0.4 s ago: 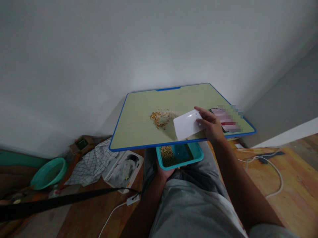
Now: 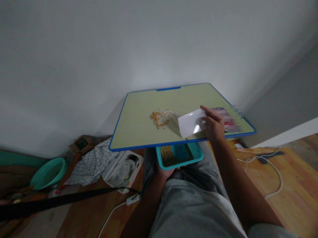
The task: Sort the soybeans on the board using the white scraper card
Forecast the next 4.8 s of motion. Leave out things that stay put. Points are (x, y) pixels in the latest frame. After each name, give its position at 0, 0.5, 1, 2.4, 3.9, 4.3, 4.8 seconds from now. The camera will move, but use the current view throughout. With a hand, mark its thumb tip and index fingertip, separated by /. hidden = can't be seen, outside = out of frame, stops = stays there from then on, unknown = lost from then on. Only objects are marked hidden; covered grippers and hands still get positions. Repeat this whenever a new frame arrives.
white scraper card: (192, 124) (193, 124) (193, 123) (175, 122) (174, 120) (171, 122) (166, 126)
teal rectangular plastic tray: (179, 155) (180, 155) (179, 155) (177, 154) (178, 154) (175, 153) (171, 153)
left hand: (162, 150)/(172, 147) (162, 150)/(171, 147) (162, 150)/(170, 147) (161, 150)/(169, 145) (161, 151)/(168, 146) (159, 149)/(169, 146) (155, 148)/(164, 141)
right hand: (201, 118)/(201, 107) (203, 119)/(202, 108) (202, 117)/(201, 107) (186, 127)/(182, 119) (187, 126)/(184, 119) (185, 129)/(180, 121) (182, 132)/(176, 124)

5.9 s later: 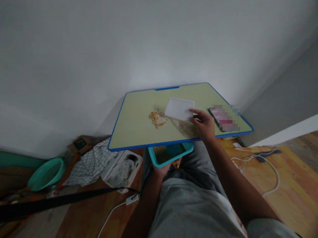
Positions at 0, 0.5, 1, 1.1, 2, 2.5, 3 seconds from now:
white scraper card: (179, 109) (178, 113) (176, 114) (175, 115) (175, 115) (174, 114) (172, 116)
right hand: (190, 119)/(189, 111) (190, 121)/(187, 113) (189, 122)/(185, 114) (188, 123)/(185, 115) (187, 123)/(184, 116) stops

